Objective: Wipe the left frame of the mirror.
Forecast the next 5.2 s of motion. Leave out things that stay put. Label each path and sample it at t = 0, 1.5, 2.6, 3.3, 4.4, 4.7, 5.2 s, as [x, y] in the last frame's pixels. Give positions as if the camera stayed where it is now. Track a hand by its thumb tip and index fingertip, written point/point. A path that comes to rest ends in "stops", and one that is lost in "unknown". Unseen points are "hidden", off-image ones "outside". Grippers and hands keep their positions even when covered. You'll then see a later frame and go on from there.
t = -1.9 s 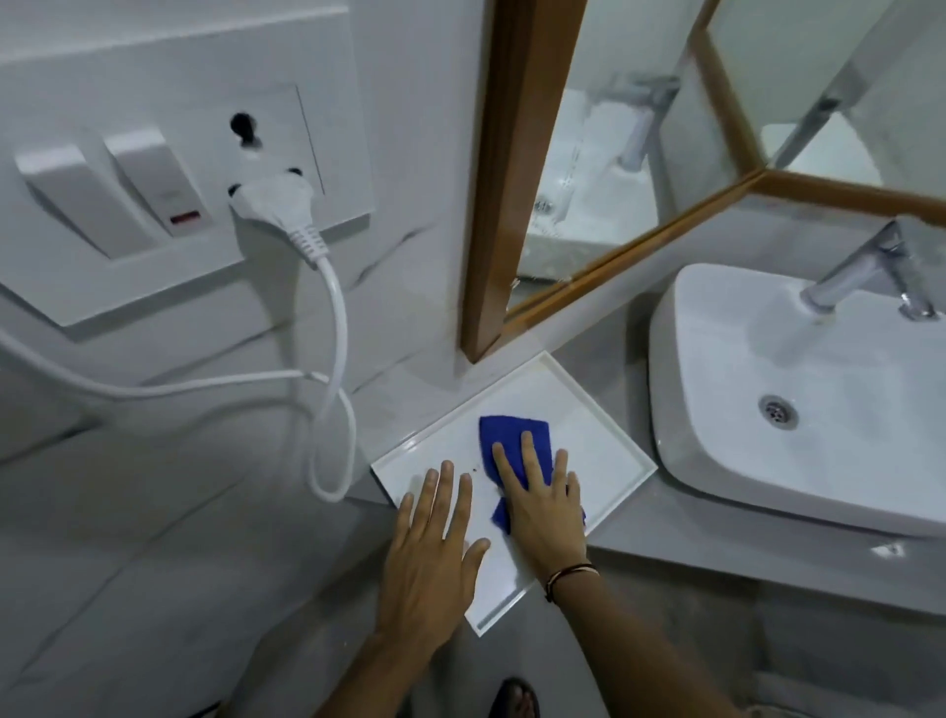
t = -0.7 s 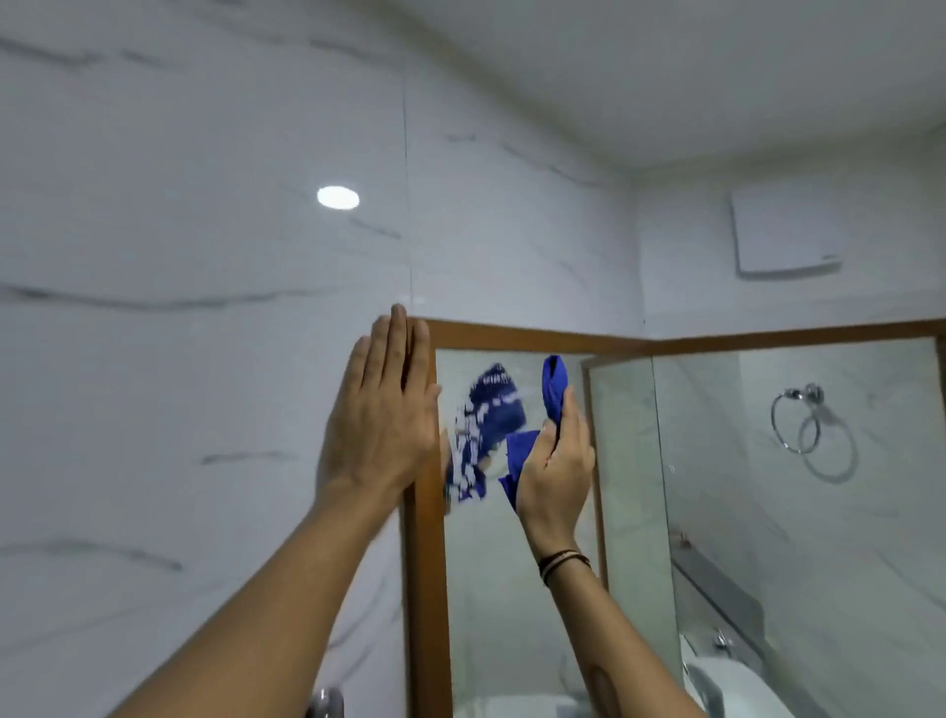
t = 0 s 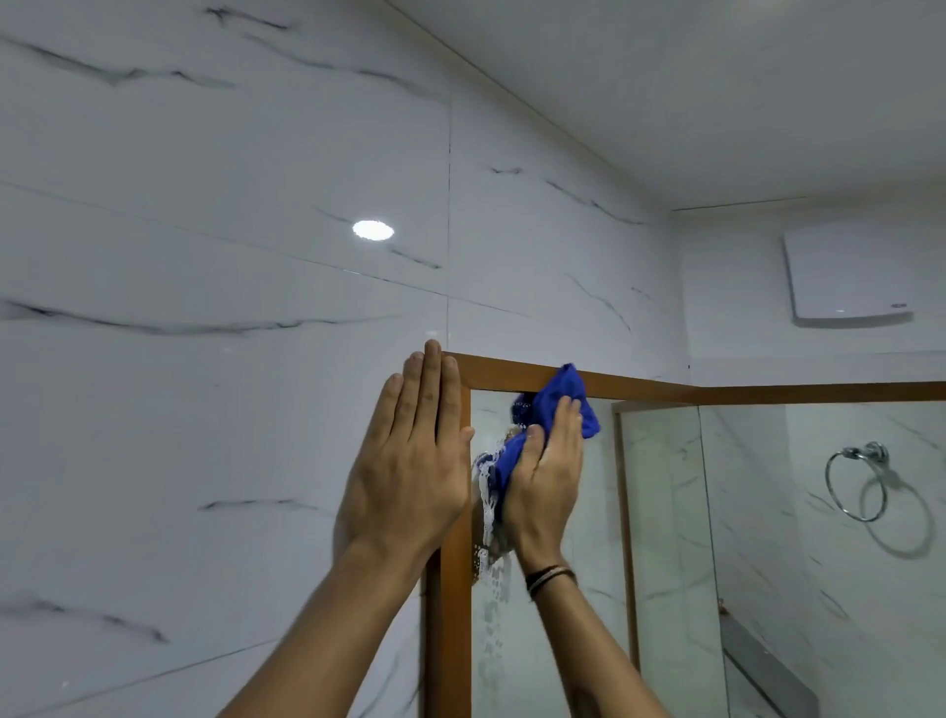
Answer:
blue cloth: [550, 420] [494, 474] [493, 646] [491, 659] outside outside outside
left hand: [466, 424]/[438, 356] [451, 421]/[430, 359] [453, 544]/[429, 476] [447, 546]/[427, 481] [442, 679]/[422, 615] [438, 680]/[421, 618] [431, 695]/[417, 632]
right hand: [537, 429]/[564, 402] [478, 526]/[488, 459] [476, 672]/[491, 602] [476, 679]/[491, 605] outside outside outside/[494, 670]

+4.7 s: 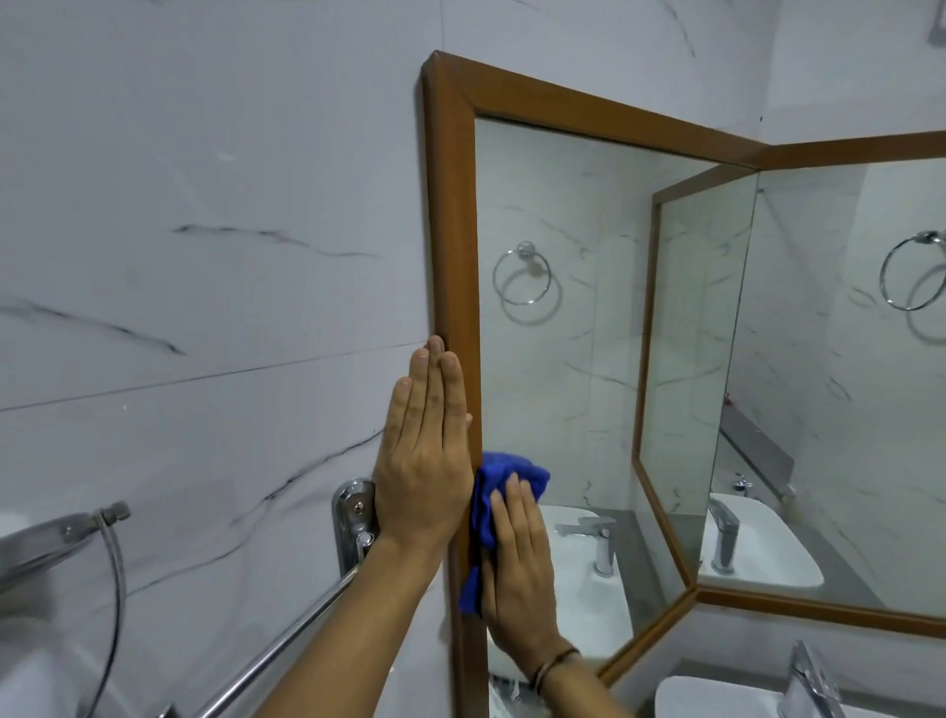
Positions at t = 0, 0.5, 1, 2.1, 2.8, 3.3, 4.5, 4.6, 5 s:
blue cloth: [503, 505] [501, 442] [507, 544] [536, 703] [546, 689] [533, 689] [516, 596] [518, 581] [526, 716]
left hand: [451, 407]/[432, 356] [447, 419]/[428, 369] [474, 463]/[436, 418] [476, 668]/[447, 619] [476, 669]/[447, 621] [475, 668]/[448, 624] [468, 675]/[447, 622] [466, 674]/[447, 623] [469, 679]/[449, 629]
right hand: [484, 522]/[497, 462] [486, 460]/[503, 404] [490, 576]/[504, 524] [562, 685]/[529, 687] [558, 665]/[569, 667] [540, 673]/[575, 675] [497, 633]/[525, 577] [497, 632]/[527, 579] [528, 717]/[563, 697]

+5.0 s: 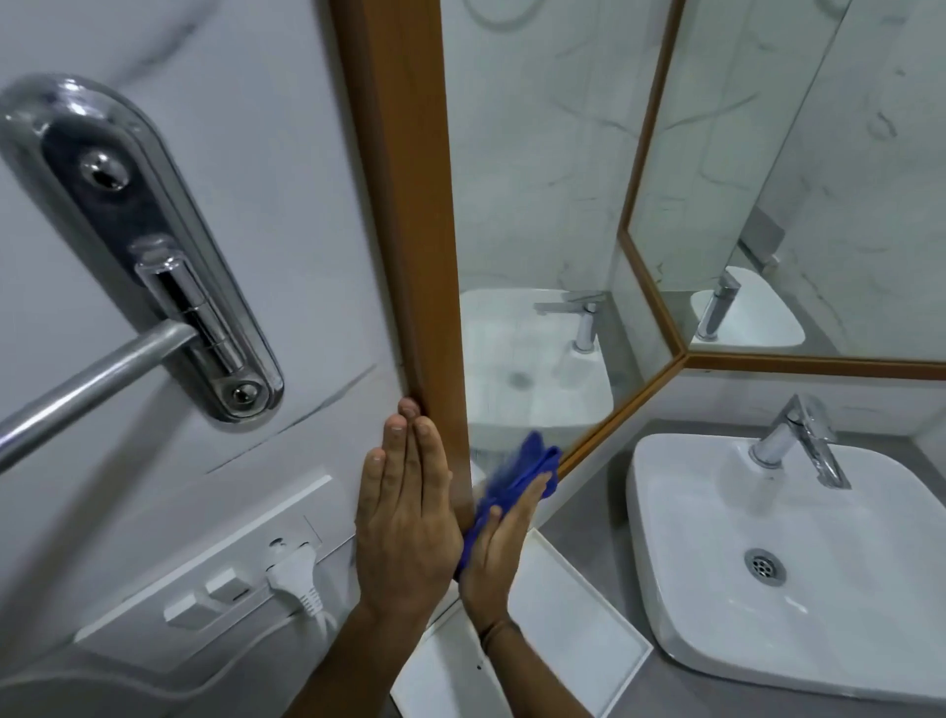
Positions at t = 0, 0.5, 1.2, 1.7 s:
blue cloth: [511, 489] [544, 453] [509, 319] [553, 560]
left hand: [446, 471]/[411, 421] [439, 476]/[409, 415] [454, 480]/[412, 424] [483, 640]/[460, 576]
right hand: [514, 490]/[552, 467] [565, 446]/[583, 419] [481, 356]/[501, 294] [566, 574]/[564, 531]

